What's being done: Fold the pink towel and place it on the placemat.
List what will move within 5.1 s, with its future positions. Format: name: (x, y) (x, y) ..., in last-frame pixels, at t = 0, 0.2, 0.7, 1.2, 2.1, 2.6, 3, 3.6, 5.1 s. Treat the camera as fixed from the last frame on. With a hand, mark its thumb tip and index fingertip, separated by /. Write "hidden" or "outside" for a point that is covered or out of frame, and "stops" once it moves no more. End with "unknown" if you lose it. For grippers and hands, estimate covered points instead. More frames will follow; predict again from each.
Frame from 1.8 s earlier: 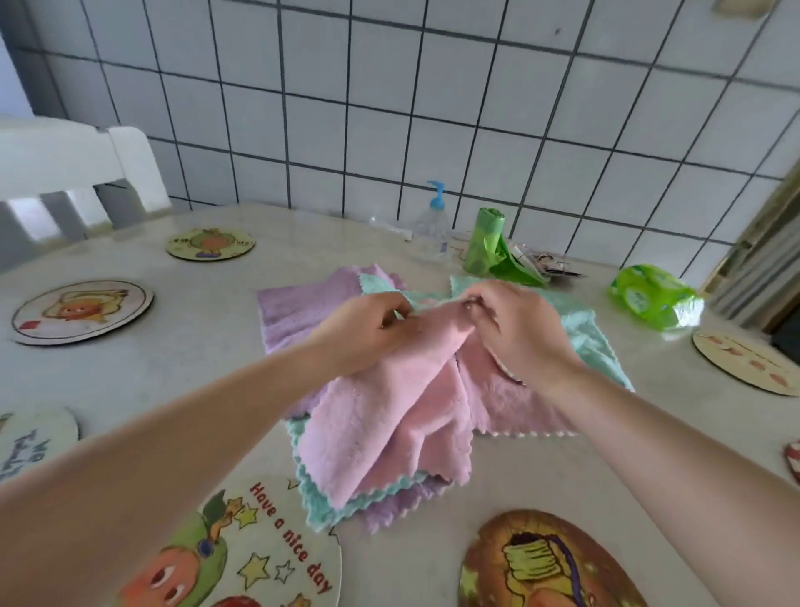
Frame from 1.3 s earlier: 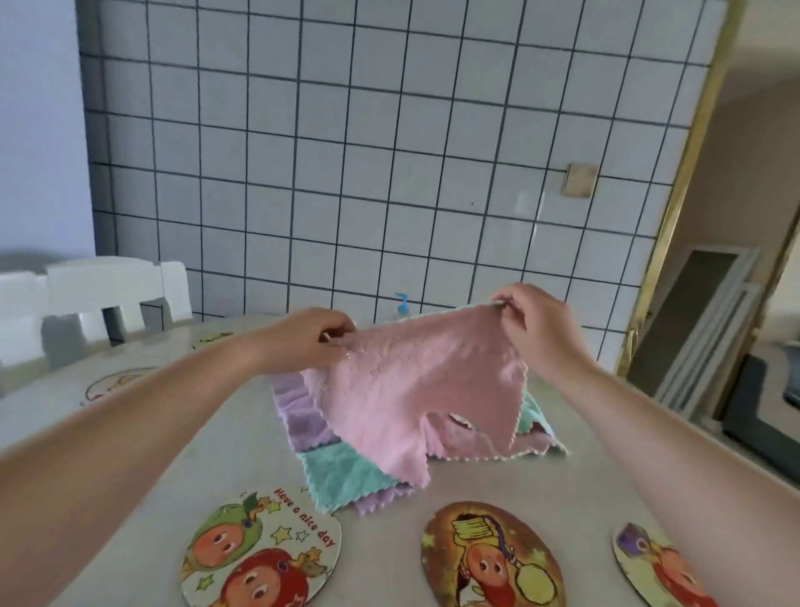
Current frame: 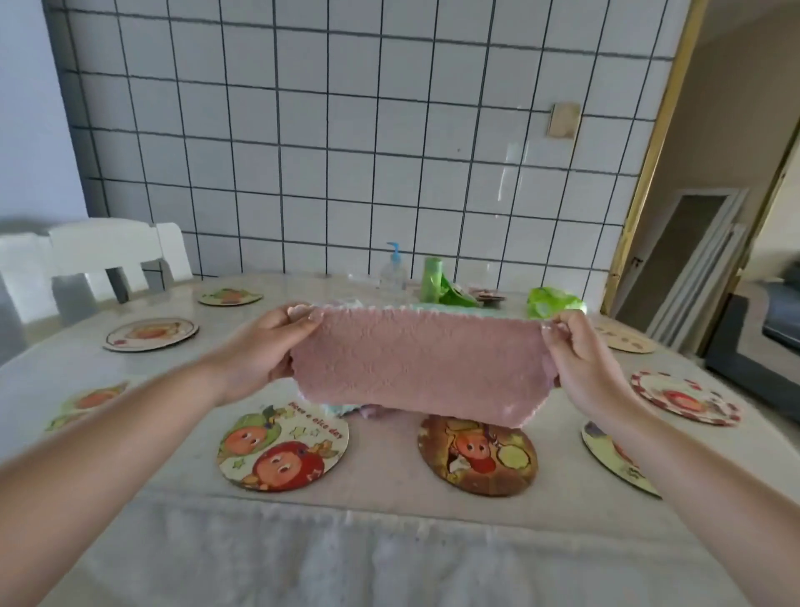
pink towel with mint green back: (422, 363) (422, 448) (426, 470) (419, 457) (413, 450) (421, 452) (415, 455) (428, 442) (424, 489)
left hand: (324, 312)/(337, 320) (321, 414)/(320, 435) (330, 428)/(324, 440) (340, 403)/(338, 398) (390, 468)/(398, 427) (418, 476)/(430, 463) (419, 494)/(431, 491) (351, 430)/(361, 433) (368, 498)/(387, 467)
right hand: (544, 321)/(546, 340) (543, 414)/(548, 433) (525, 422)/(526, 436) (497, 405)/(498, 410) (442, 469)/(435, 431) (426, 410)/(415, 408) (408, 422)/(405, 423) (437, 384)/(429, 362) (475, 484)/(456, 454)

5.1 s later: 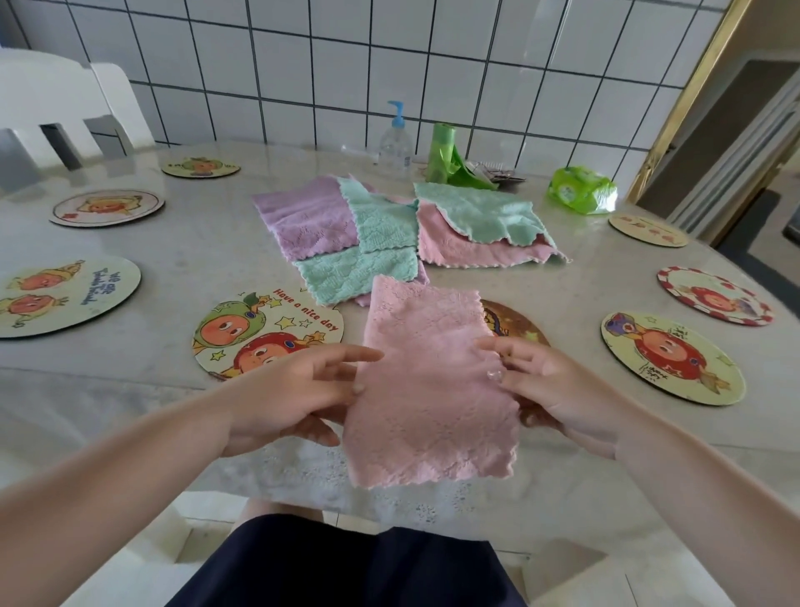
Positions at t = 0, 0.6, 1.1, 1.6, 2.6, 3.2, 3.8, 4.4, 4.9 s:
pink towel with mint green back: (429, 382) (423, 395) (436, 338) (427, 313) (425, 323) (426, 323) (415, 279) (253, 165) (193, 140)
left hand: (366, 390)/(387, 358) (341, 450)/(379, 416) (392, 351)/(404, 335) (394, 285)/(390, 250) (421, 310)/(417, 270) (374, 296)/(371, 270) (370, 282)/(380, 248) (223, 172)/(227, 146) (157, 140)/(173, 127)
right hand: (486, 377)/(466, 346) (505, 473)/(464, 441) (502, 364)/(486, 346) (467, 298)/(476, 281) (430, 312)/(429, 282) (484, 310)/(494, 279) (458, 282)/(459, 258) (285, 179)/(275, 151) (220, 159)/(223, 145)

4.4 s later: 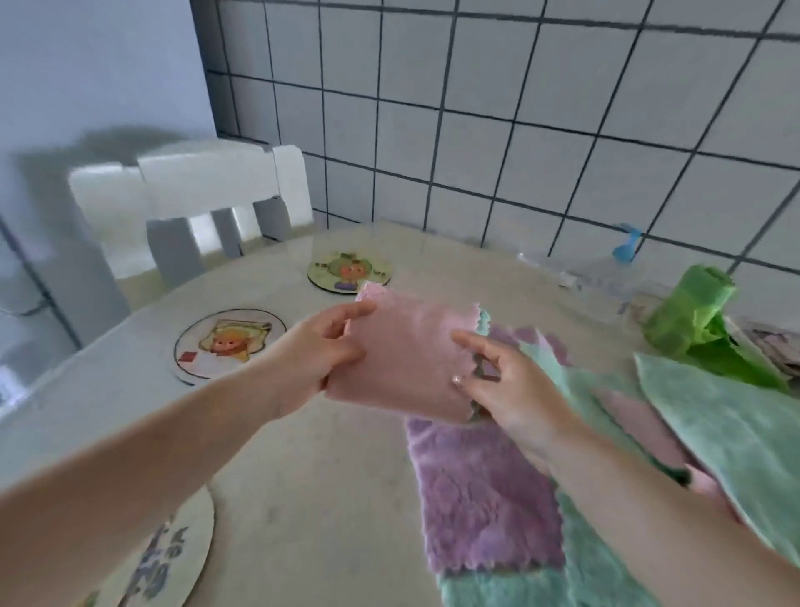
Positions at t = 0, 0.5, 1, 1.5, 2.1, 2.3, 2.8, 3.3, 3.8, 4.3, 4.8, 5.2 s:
pink towel with mint green back: (406, 354) (346, 277) (349, 276) (354, 262) (343, 263) stops
pink towel with mint green back: (600, 419) (600, 419) (600, 419) (600, 419) (600, 419) (600, 419) (550, 448) (652, 398) outside outside outside outside
left hand: (363, 350)/(378, 307) (304, 252)/(326, 231) (314, 253)/(328, 241) (342, 265)/(351, 254) (501, 379)/(512, 378) (546, 454)/(560, 442) (548, 465)/(582, 448) (681, 359)/(680, 345) outside outside unknown
right hand: (448, 380)/(444, 330) (366, 285)/(374, 259) (361, 277)/(369, 257) (364, 280)/(372, 258) (570, 415)/(559, 386) (656, 510)/(627, 469) (600, 563)/(563, 468) outside/(799, 345) outside outside unknown

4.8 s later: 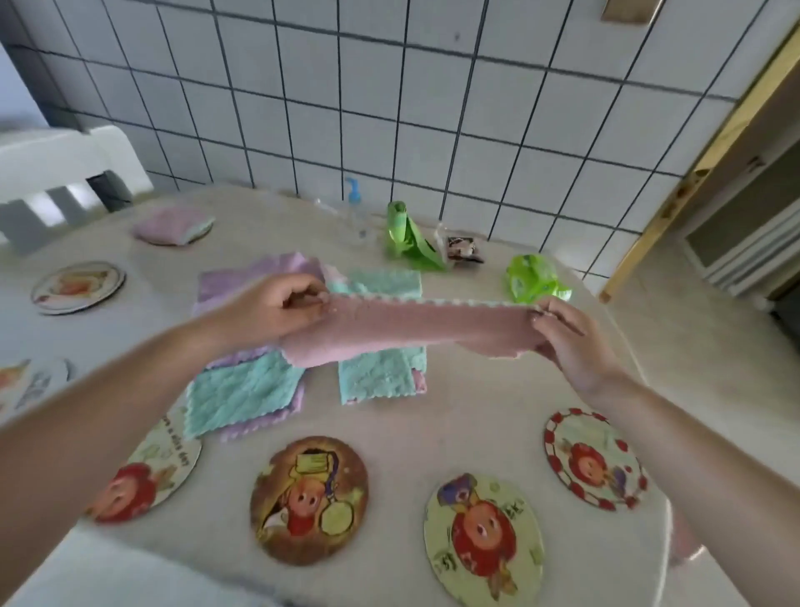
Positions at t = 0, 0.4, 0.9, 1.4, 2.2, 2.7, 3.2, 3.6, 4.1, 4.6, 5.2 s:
pink towel with mint green back: (419, 328) (404, 511) (404, 529) (407, 524) (403, 523) (404, 521) (405, 519) (400, 520) (402, 524) (431, 532) (439, 520)
left hand: (335, 313)/(331, 315) (338, 526)/(319, 535) (313, 501)/(315, 474) (321, 471)/(343, 455) (315, 518)/(310, 473) (311, 536)/(320, 483) (366, 546)/(355, 488) (392, 596)/(406, 581) (399, 572)/(403, 573) (380, 506)/(387, 501) (411, 522)/(407, 476)
right hand: (529, 319)/(539, 336) (500, 522)/(500, 540) (493, 503)/(496, 517) (491, 477)/(489, 480) (497, 527)/(494, 516) (497, 527)/(491, 480) (447, 554)/(470, 501) (428, 475)/(418, 462) (413, 468)/(419, 472) (463, 484)/(463, 479) (475, 550)/(486, 494)

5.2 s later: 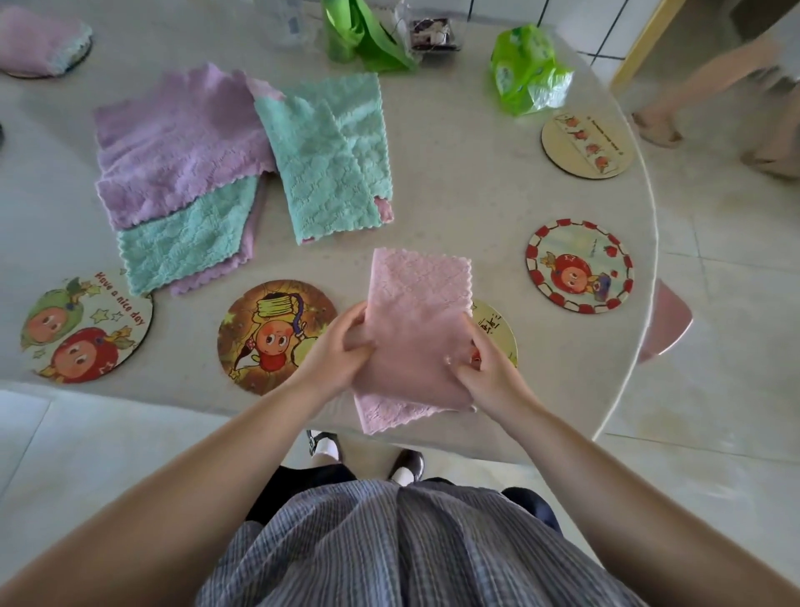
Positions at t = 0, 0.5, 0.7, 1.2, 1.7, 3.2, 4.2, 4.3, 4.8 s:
pink towel with mint green back: (416, 338) (417, 343) (419, 354) (421, 314) (420, 304) (419, 304) outside outside outside
left hand: (379, 340)/(373, 299) (363, 377)/(382, 362) (355, 389)/(377, 378) (363, 325)/(372, 331) (384, 298)/(372, 317) (376, 295)/(376, 276) outside outside outside
right hand: (446, 356)/(458, 306) (447, 390)/(433, 374) (459, 397)/(438, 387) (472, 334)/(451, 323) (453, 296)/(463, 317) (455, 296)/(461, 268) outside outside outside

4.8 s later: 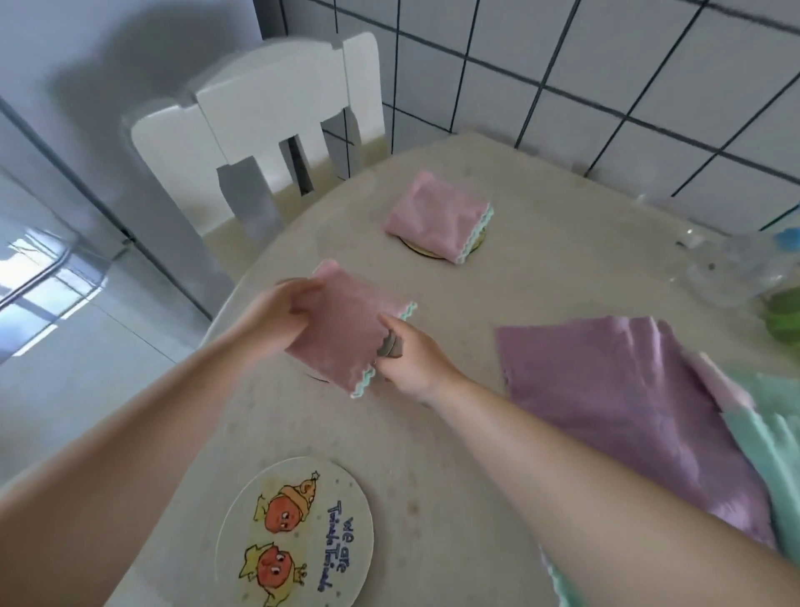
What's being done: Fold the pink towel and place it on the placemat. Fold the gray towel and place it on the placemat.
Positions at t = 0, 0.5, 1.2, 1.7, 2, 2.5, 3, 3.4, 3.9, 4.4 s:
gray towel with purple back: (631, 413) (631, 413) (631, 413) (617, 419) (657, 408) outside outside outside outside outside
left hand: (297, 310)/(323, 279) (352, 365)/(334, 325) (591, 492)/(596, 484) (614, 527)/(617, 522) (645, 453)/(646, 437) outside unknown
right hand: (374, 357)/(379, 312) (370, 384)/(350, 361) (682, 548)/(660, 520) (780, 577)/(739, 524) outside outside unknown

